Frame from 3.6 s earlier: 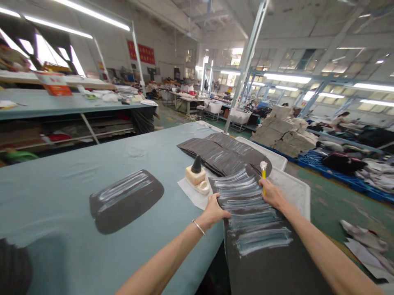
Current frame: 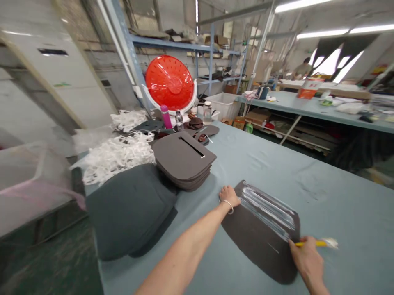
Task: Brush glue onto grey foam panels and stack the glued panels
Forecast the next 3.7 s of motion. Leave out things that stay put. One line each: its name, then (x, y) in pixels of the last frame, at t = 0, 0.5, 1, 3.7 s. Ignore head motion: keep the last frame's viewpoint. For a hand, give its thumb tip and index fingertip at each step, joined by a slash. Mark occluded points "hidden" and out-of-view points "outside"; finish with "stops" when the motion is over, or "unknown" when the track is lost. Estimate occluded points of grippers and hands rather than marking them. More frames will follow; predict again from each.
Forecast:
glue-streaked grey foam panel: (262, 230) (251, 224) outside hidden
dark green fabric piece: (130, 209) hidden hidden outside
right hand: (292, 238)/(299, 241) (299, 244)/(301, 237) unknown

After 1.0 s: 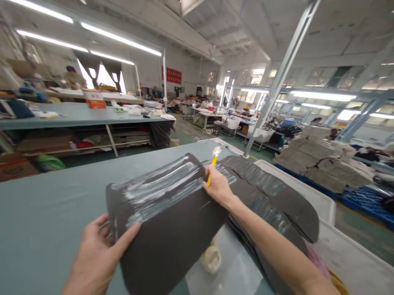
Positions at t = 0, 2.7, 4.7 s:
yellow-handled glue brush: (213, 166) outside hidden
left hand: (142, 221)/(123, 211) outside unknown
right hand: (207, 183)/(207, 176) outside unknown

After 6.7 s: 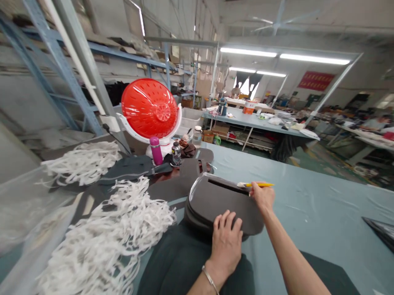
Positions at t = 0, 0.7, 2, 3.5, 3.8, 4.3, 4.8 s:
yellow-handled glue brush: (256, 185) (214, 226) (240, 187) hidden outside outside outside
slotted grey foam panel: (227, 203) (227, 203) (227, 203) (297, 266) outside outside outside
left hand: (239, 231)/(242, 221) (205, 186)/(210, 188) (218, 207)/(218, 201) (353, 293)/(351, 280) outside/(339, 294) (310, 287)/(302, 285) (299, 279)/(291, 266)
right hand: (251, 182)/(248, 185) (213, 223)/(211, 219) (237, 185)/(235, 187) (321, 248)/(309, 242) outside outside outside

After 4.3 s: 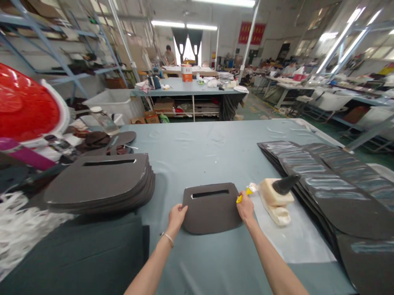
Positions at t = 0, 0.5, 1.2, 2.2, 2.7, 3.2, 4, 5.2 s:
yellow-handled glue brush: (246, 194) (245, 193) (244, 193) (243, 192) (243, 189) (188, 212) (204, 212) hidden
slotted grey foam panel: (211, 208) (212, 205) (211, 205) (210, 205) (209, 206) (156, 202) stops
dark green fabric piece: (80, 258) (80, 258) (80, 258) (80, 258) (80, 258) (72, 281) (160, 242) (149, 225)
left hand: (188, 207)/(186, 208) (187, 205)/(184, 199) (187, 206)/(186, 200) (187, 206)/(187, 200) (184, 205)/(185, 200) (107, 265)/(109, 255) (135, 240)/(131, 235) (100, 203)/(97, 193)
right hand: (239, 197)/(240, 196) (240, 198)/(240, 195) (239, 196)/(239, 194) (239, 197)/(239, 194) (239, 197)/(239, 193) (178, 225)/(182, 219) (195, 221)/(197, 219) unknown

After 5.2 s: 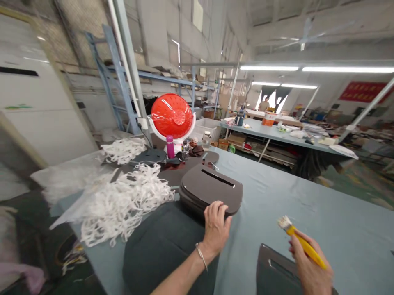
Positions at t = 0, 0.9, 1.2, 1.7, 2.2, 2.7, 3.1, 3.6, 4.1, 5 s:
yellow-handled glue brush: hidden (221, 170) (253, 192) (191, 191) (239, 212) (232, 187) (212, 172) (244, 197) (234, 198) outside
slotted grey foam panel: (211, 188) (211, 188) (211, 188) (211, 188) (211, 188) (211, 188) (211, 188) (209, 187) (226, 188) outside
left hand: (229, 219)/(229, 209) (199, 200)/(203, 191) (201, 201)/(206, 192) (187, 173)/(192, 170) (195, 184)/(197, 180) (196, 186)/(198, 181) (196, 186)/(198, 180) (219, 188)/(222, 188) (222, 178)/(225, 180) (269, 264)/(274, 265)

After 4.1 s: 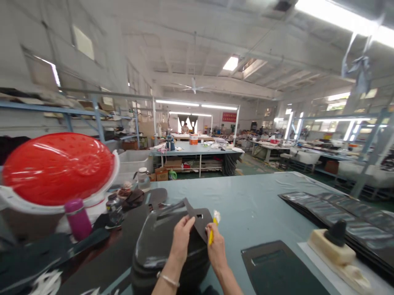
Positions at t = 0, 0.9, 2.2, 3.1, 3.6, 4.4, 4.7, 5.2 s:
yellow-handled glue brush: (214, 228) (314, 258) (309, 253) stops
slotted grey foam panel: (198, 223) (279, 293) outside outside outside stops
left hand: (198, 216)/(199, 216) (264, 263)/(265, 261) outside/(265, 288) outside/(265, 289) outside/(266, 288) outside/(264, 288) stops
right hand: (209, 227)/(206, 228) (308, 261)/(310, 262) (306, 261)/(307, 260) stops

